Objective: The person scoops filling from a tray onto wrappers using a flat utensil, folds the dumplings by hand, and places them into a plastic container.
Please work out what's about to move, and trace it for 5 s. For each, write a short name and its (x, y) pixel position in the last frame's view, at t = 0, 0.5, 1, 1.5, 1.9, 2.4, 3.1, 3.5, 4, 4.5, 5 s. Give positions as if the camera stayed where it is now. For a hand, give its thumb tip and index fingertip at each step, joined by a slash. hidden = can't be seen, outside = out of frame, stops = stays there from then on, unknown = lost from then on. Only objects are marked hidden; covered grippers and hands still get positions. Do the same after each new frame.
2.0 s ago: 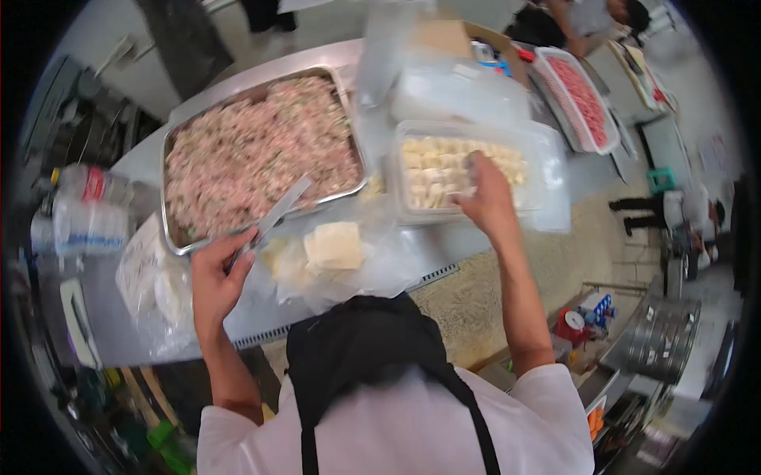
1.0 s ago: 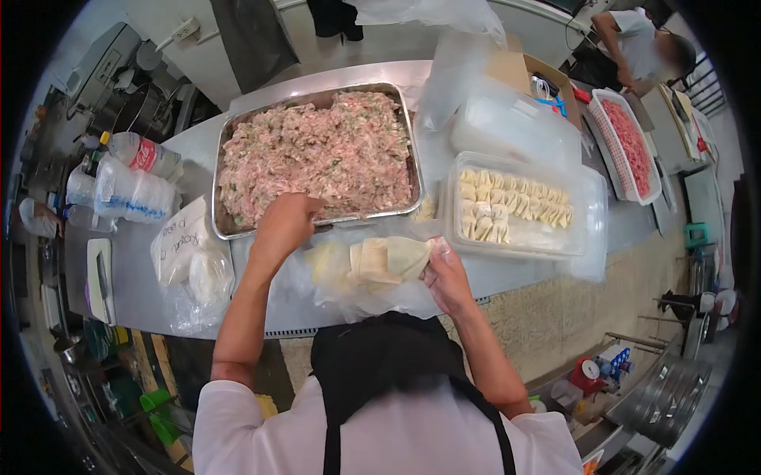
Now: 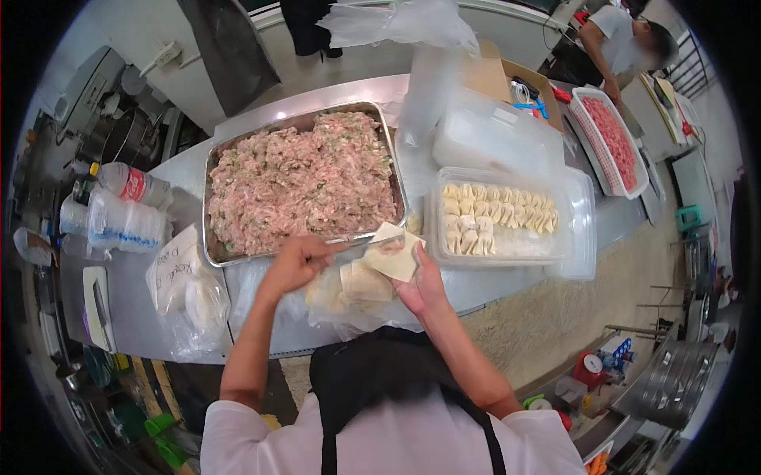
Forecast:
flat metal spreader: (352, 243) (342, 255) (349, 234) (356, 266) (372, 261) (363, 287) (323, 251) (320, 252) (302, 263) (312, 248) (326, 232)
dumpling wrapper: (394, 252) (407, 254) (407, 265) (407, 242) (407, 241) (397, 261) (510, 224) (495, 227) hidden hidden hidden
left hand: (331, 260)/(346, 245) (321, 278)/(343, 259) (325, 236)/(342, 227) (322, 290)/(338, 274) (344, 293)/(356, 279) (329, 310)/(349, 296) (294, 296)/(301, 270) (294, 295)/(300, 270) (296, 296)/(292, 269) (294, 266)/(307, 251) (315, 239)/(328, 232)
right hand: (419, 240)/(394, 233) (426, 243)/(405, 235) (428, 251)/(407, 245) (423, 233)/(403, 222) (418, 231)/(399, 219) (387, 260)/(392, 248) (504, 226)/(507, 213) (489, 230)/(505, 215) (361, 296)/(360, 285) (364, 293)/(366, 290) (368, 294)/(366, 288)

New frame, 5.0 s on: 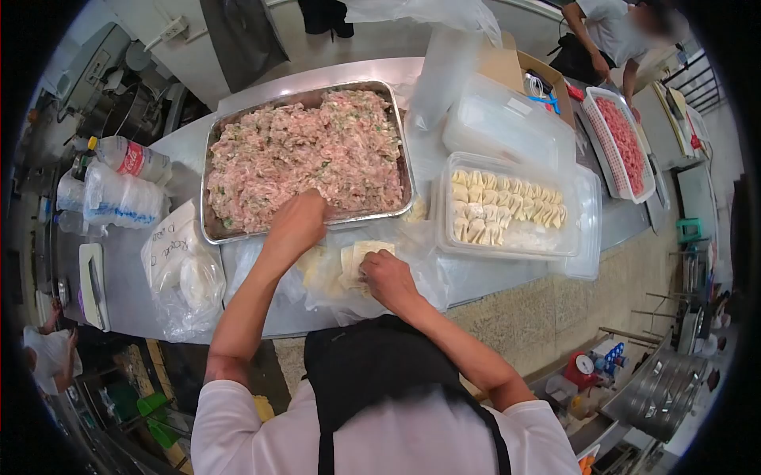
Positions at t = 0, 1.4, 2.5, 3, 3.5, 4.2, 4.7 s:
flat metal spreader: (329, 211) (347, 219) (361, 208) (365, 204) (369, 240) (380, 250) (342, 241)
dumpling wrapper: (373, 256) (400, 242) (416, 250) (409, 247) (410, 236) (413, 227) (410, 248)
left hand: (317, 219)/(331, 212) (324, 233)/(338, 219) (338, 213)/(351, 209) (349, 211)/(352, 208) (334, 246)/(353, 239) (356, 273)/(365, 264) (303, 285)/(321, 270)
right hand: (369, 279)/(367, 273) (425, 233)/(406, 223) (431, 241)/(416, 233) (425, 236)/(407, 229) (428, 225)/(407, 215) (429, 221)/(414, 206) (391, 253)/(399, 250)

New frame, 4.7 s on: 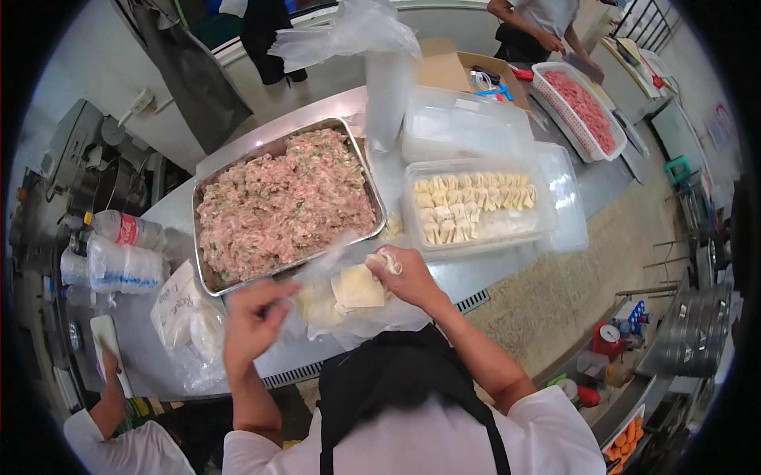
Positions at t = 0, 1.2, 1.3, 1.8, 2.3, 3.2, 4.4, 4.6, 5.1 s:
flat metal spreader: (319, 266) (331, 255) (330, 255) (313, 258) (298, 279) (318, 235) (327, 232) (337, 238) (346, 271)
dumpling wrapper: (385, 261) (502, 202) (491, 205) hidden hidden hidden hidden hidden hidden
dumpling wrapper: (360, 286) (360, 286) (360, 286) (360, 286) (355, 280) (390, 283) (389, 274) (390, 274) (384, 248)
left hand: (293, 311)/(305, 295) (314, 293)/(313, 266) (313, 294)/(312, 268) (302, 296)/(300, 271) (292, 313)/(290, 292) (304, 248)/(317, 237) (311, 243)/(322, 232) (320, 245)/(334, 231) (322, 291)/(328, 281)
right hand: (369, 269)/(377, 265) (495, 208)/(502, 192) (490, 209)/(500, 191) (469, 220)/(482, 199) (353, 298)/(355, 289) (401, 268)/(386, 262) (399, 259)/(387, 255) (401, 260)/(388, 257) (395, 232)/(375, 226)

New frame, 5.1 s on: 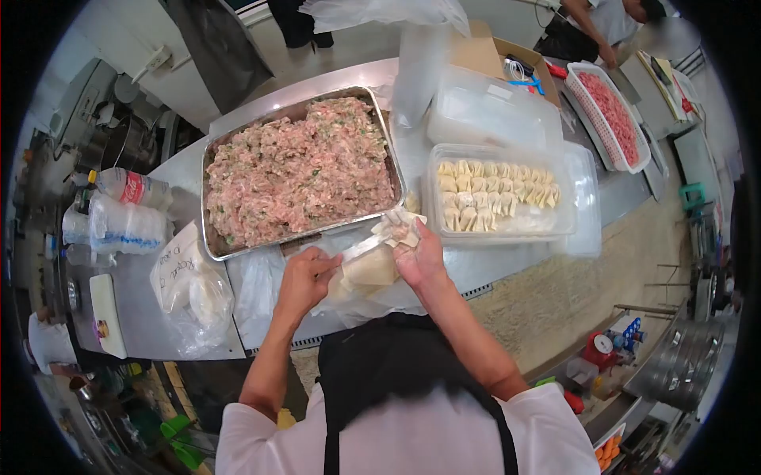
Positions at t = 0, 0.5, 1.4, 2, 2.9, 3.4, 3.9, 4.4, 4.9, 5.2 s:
flat metal spreader: (359, 248) (323, 222) (358, 250) (372, 263) (325, 224) (311, 235) (304, 232) (335, 211) (346, 212) (346, 222)
dumpling wrapper: (401, 228) (409, 244) (409, 226) (405, 240) (521, 200) hidden hidden hidden hidden hidden
dumpling wrapper: hidden hidden hidden hidden (369, 260) (369, 260) (368, 255) (401, 266) (404, 252) (386, 230)
left hand: (331, 267)/(339, 256) (299, 234)/(311, 225) (326, 276)/(338, 261) (333, 288)/(351, 273) (290, 272)/(295, 243) (299, 268)/(297, 244) (284, 236)/(288, 235) (309, 221)/(317, 214) (326, 217)/(334, 211) (326, 243)/(337, 229)
right hand: (414, 213)/(394, 204) (425, 231)/(407, 225) (427, 215)/(408, 206) (397, 245)/(399, 224) (515, 212)/(529, 196) (371, 277)/(370, 268) (372, 261)/(372, 258) (419, 244)/(403, 241) (420, 237)/(404, 233) (410, 216)/(386, 208)

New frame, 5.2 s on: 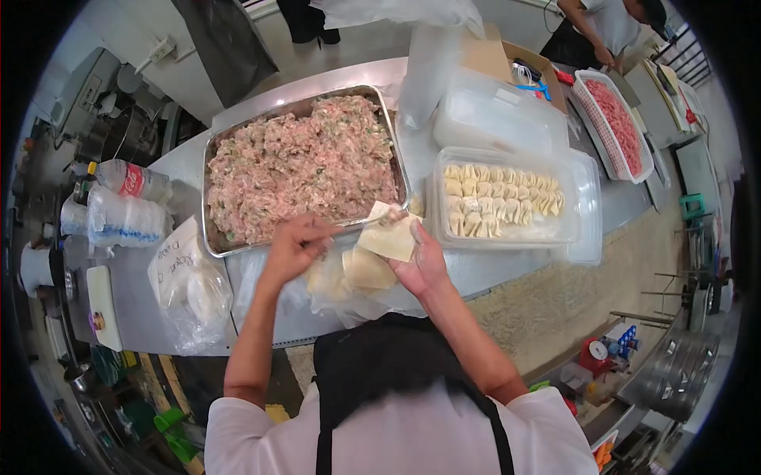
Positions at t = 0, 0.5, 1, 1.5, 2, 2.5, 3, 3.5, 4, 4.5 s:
flat metal spreader: (351, 223) (343, 250) (340, 220) (366, 252) (367, 271) (326, 234) (323, 237) (318, 234) (303, 241) (327, 210)
dumpling wrapper: (390, 233) (409, 231) (410, 246) (411, 230) (401, 247) (559, 207) (536, 209) hidden hidden hidden
left hand: (330, 244)/(341, 230) (311, 267)/(330, 254) (324, 228)/(334, 220) (337, 277)/(345, 270) (336, 296)/(349, 283) (294, 281)/(300, 261) (295, 277)/(302, 255) (300, 272)/(300, 245) (283, 257)/(289, 241) (306, 217)/(313, 212)
right hand: (415, 219)/(391, 210) (427, 218)/(410, 209) (428, 235)/(409, 226) (425, 219)/(404, 209) (388, 253)/(393, 237) (564, 190)/(557, 201) (533, 219)/(545, 203) (443, 262)/(447, 247) (364, 281)/(369, 276) (375, 280)/(372, 277)

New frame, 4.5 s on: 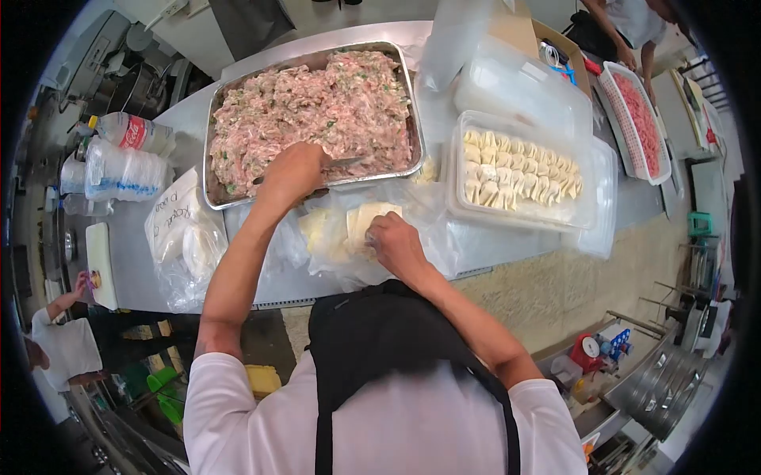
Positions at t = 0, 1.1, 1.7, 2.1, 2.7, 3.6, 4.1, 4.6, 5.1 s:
flat metal spreader: (335, 164) (331, 178) (350, 198) (371, 212) (328, 170) (382, 210) (363, 230) (330, 183) (328, 186)
dumpling wrapper: (378, 221) (380, 219) (397, 200) (415, 188) (426, 206) (412, 184) (410, 207) (585, 193) (560, 192)
left hand: (312, 169)/(319, 165) (329, 195)/(325, 201) (334, 219)/(344, 203) (343, 246)/(356, 225) (311, 176)/(317, 172) (346, 236)/(359, 224) (322, 251)/(341, 235) (294, 229)/(302, 202) (295, 230)/(301, 203)
right hand: (379, 242)/(377, 239) (382, 226)/(384, 225) (426, 182)/(394, 176) (433, 174)/(413, 163) (446, 193)/(431, 182) (433, 179)/(415, 167) (401, 207)/(404, 197) (593, 180)/(589, 192) (555, 203)/(570, 186)

